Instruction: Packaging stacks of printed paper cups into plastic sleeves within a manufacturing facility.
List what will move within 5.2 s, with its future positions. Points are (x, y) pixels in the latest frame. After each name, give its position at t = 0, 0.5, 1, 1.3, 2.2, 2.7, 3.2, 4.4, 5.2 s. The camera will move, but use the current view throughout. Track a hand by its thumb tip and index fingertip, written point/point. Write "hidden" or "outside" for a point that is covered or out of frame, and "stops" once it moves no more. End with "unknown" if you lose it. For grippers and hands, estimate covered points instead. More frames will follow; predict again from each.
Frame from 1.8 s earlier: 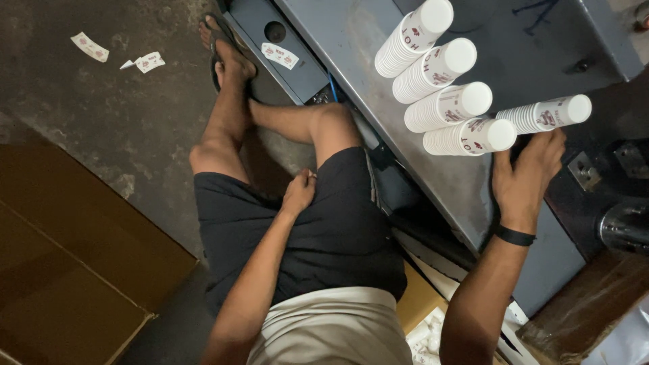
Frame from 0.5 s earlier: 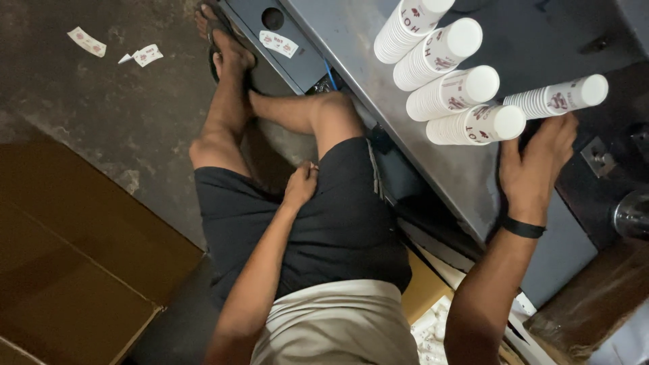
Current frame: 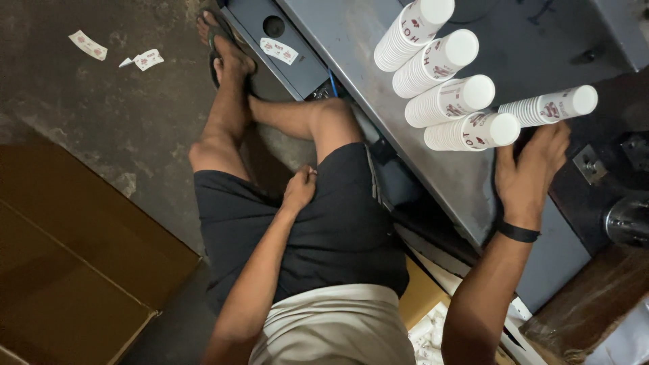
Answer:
right hand: (500, 129)/(547, 114) (501, 130)/(546, 115) (501, 130)/(546, 115) (501, 129)/(547, 115) (502, 130)/(546, 115) (505, 130)/(549, 115) (506, 131)/(550, 115) (511, 140)/(561, 114) (506, 131)/(559, 105)

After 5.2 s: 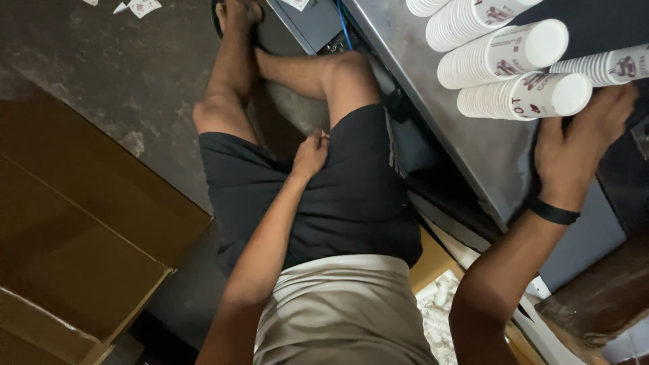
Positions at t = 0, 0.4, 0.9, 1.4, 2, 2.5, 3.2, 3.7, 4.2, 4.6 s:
left hand: (326, 137)/(325, 137) (324, 139)/(324, 139) (321, 140)/(322, 138) (322, 137)/(323, 137) (320, 141)/(321, 140) (318, 146)/(319, 146) (311, 163)/(303, 161) (311, 166)/(308, 168) stops
right hand: (544, 103)/(610, 75) (550, 113)/(593, 81) (549, 116)/(552, 97) (538, 111)/(594, 79) (534, 108)/(585, 87) (525, 109)/(577, 89) (538, 120)/(601, 95) (523, 129)/(577, 110) (525, 128)/(572, 108) (524, 127)/(569, 108)

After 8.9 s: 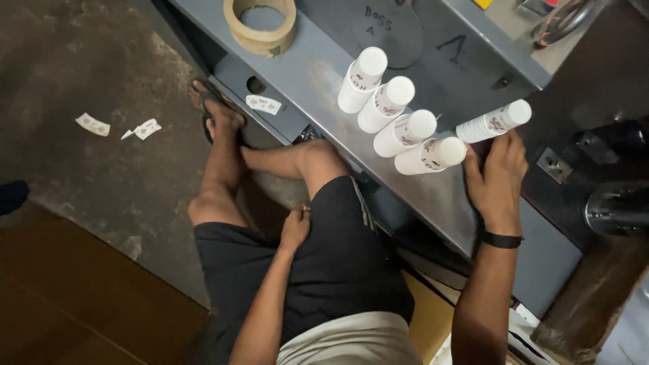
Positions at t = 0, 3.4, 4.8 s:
left hand: (307, 208)/(306, 206) (272, 254)/(263, 241) (467, 241)/(442, 207)

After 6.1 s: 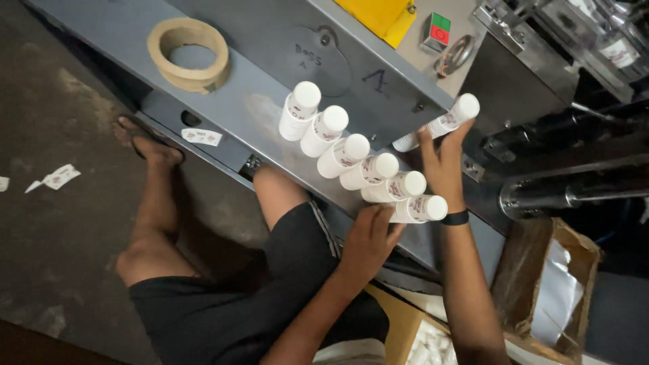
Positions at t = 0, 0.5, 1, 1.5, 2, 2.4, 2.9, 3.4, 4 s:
stack of printed paper cups: (436, 125) (545, 257) (476, 230) (428, 224) stops
short stack of printed paper cups: hidden hidden (376, 234) (392, 244) (442, 173) (436, 164) stops
clear plastic sleeve: (556, 292) (556, 292) (556, 292) (556, 292) (556, 292) (556, 292) (556, 292) (556, 292) (598, 303)
left hand: (402, 224)/(390, 207) (431, 261)/(431, 235) (389, 240)/(382, 225) (396, 249)/(394, 231) (389, 264)/(384, 253) (319, 260)/(326, 261) (318, 251)/(325, 250) (265, 238)/(271, 247) (277, 238)/(273, 240)
right hand: (424, 128)/(454, 109) (479, 253)/(505, 222) (450, 240)/(467, 221) (436, 255)/(493, 232) (447, 178)/(463, 162) (422, 201)/(428, 176) (442, 192)/(451, 178) (583, 270)/(593, 270) (625, 310)/(622, 305)

